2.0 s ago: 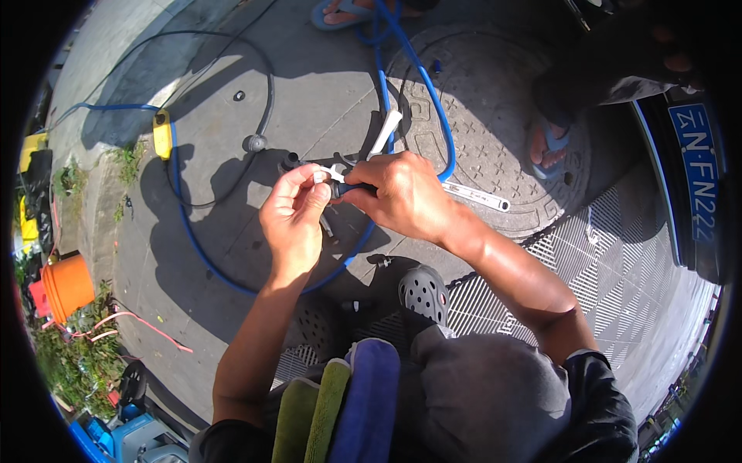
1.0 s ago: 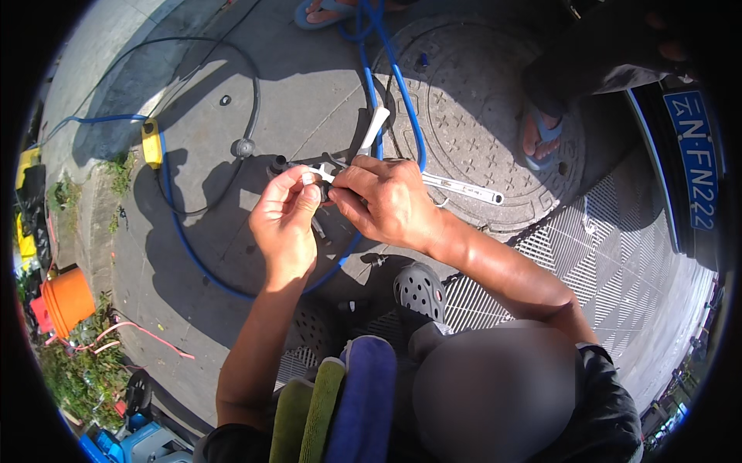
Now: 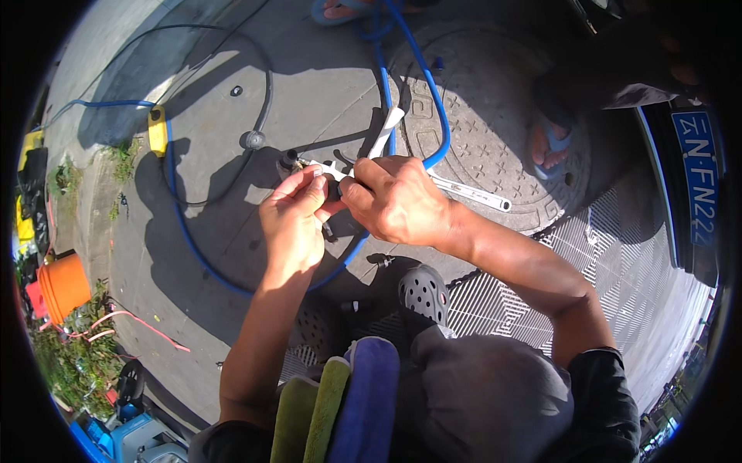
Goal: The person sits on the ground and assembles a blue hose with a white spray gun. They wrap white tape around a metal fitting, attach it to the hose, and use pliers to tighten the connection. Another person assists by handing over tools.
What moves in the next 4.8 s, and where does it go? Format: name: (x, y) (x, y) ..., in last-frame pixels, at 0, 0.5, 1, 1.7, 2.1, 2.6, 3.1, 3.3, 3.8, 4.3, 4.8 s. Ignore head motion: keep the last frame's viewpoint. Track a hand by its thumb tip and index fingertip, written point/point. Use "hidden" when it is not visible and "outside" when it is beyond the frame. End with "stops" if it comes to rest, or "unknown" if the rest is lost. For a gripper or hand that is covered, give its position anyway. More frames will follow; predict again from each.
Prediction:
blue hose: (444, 125) (426, 114) (410, 111) (416, 104) (405, 107) (434, 107) (415, 114) (416, 127) (395, 109) (398, 112) (398, 104)
small metal hose clamp: (318, 172) (310, 160) (307, 159) (302, 155) (301, 152) (311, 159) (311, 149) (310, 133) (305, 140) (275, 132) (277, 145)
left hand: (317, 181)/(319, 168) (308, 163)/(315, 157) (308, 165)/(312, 158) (304, 161)/(302, 147) (301, 158)/(302, 145) (314, 166)/(312, 151) (316, 147)/(311, 140) (315, 137)/(307, 127) (310, 146)/(299, 124) (286, 138)/(272, 120) (279, 152)/(288, 144)
right hand: (363, 208)/(363, 194) (348, 186)/(339, 168) (344, 190)/(334, 176) (339, 179)/(337, 170) (334, 179)/(337, 164) (351, 184)/(351, 170) (334, 191)/(339, 161) (321, 190)/(323, 161) (330, 198)/(336, 176) (343, 200)/(344, 183) (319, 192)/(320, 171)

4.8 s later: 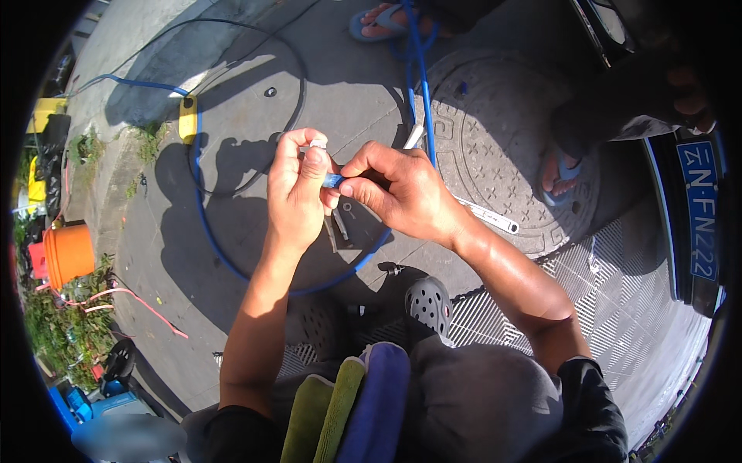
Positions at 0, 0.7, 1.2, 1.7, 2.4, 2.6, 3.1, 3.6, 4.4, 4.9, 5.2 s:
blue hose: (428, 122) (451, 107) (429, 95) (430, 101) (416, 105) (430, 99) (431, 110) (414, 106) (430, 100) (426, 96) (401, 88)
small metal hose clamp: (318, 144) (352, 166) (366, 171) (366, 172) (365, 183) (362, 168) (359, 180) (394, 185) (378, 171) (386, 179) (390, 205)
left hand: (321, 149)/(327, 145) (354, 176)/(349, 153) (369, 184)/(362, 158) (371, 180)/(362, 158) (372, 193)/(363, 169) (366, 181)/(356, 158) (368, 190)/(358, 169) (401, 195)/(386, 172) (386, 191)/(375, 155) (387, 196)/(384, 160) (395, 249)/(397, 192)
right hand: (351, 190)/(353, 172) (375, 177)/(370, 160) (379, 171)/(377, 172) (380, 180)/(379, 174) (375, 190)/(389, 183) (382, 182)/(385, 171) (381, 188)/(375, 174) (400, 194)/(388, 174) (396, 190)/(387, 174) (396, 194)/(389, 173) (396, 209)/(398, 182)

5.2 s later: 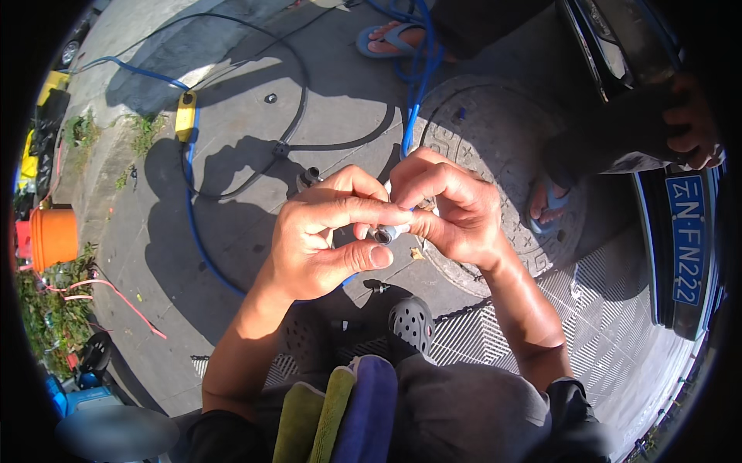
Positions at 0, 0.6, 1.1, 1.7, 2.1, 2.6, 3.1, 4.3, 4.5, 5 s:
blue hose: (414, 116) (448, 118) (436, 122) (450, 132) (448, 138) (445, 124) (415, 92) (427, 107) (425, 103) (426, 120)
small metal hose clamp: (393, 230) (370, 221) (369, 221) (371, 223) (373, 228) (378, 203) (286, 145) hidden hidden hidden
left hand: (395, 273)/(400, 217) (388, 238)/(371, 209) (379, 233)/(367, 218) (383, 234)/(370, 219) (392, 241)/(375, 226) (392, 221)/(381, 185) (403, 174)/(401, 184) (375, 129)/(341, 172) (395, 142)/(359, 183) (379, 166)/(357, 193)
right hand: (397, 233)/(401, 208) (410, 233)/(401, 216) (408, 233)/(396, 216) (410, 231)/(397, 214) (399, 235)/(397, 222) (393, 216)/(397, 196) (407, 144)/(395, 133) (380, 218)/(386, 210) (378, 211)/(385, 204) (396, 211)/(395, 199)

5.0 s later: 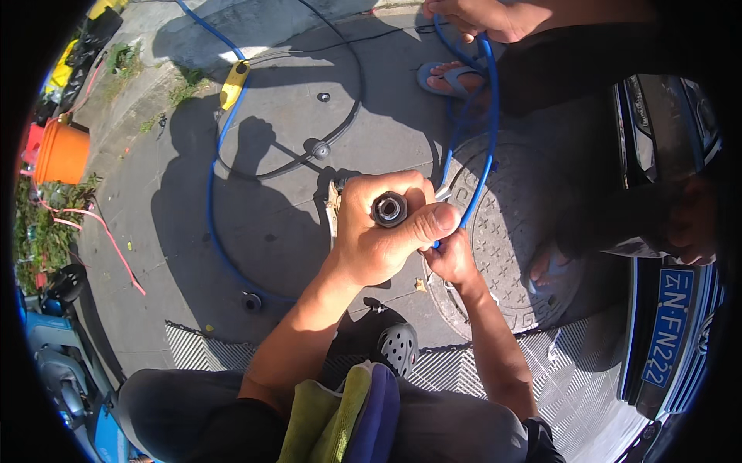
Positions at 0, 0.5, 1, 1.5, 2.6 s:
blue hose: (486, 174) (491, 223) (479, 242) (497, 245) (469, 234)
black hose connector fitting: (374, 306) (384, 304) (404, 278) (407, 278) (413, 287)
left hand: (460, 211)/(424, 224) (383, 305)/(391, 284) (406, 288)/(405, 271) (408, 287)/(408, 273) (418, 291)/(422, 276)
right hand: (424, 242)/(426, 231) (431, 256)/(437, 249) (429, 292)/(425, 274) (424, 298)/(429, 273) (426, 294)/(425, 285)

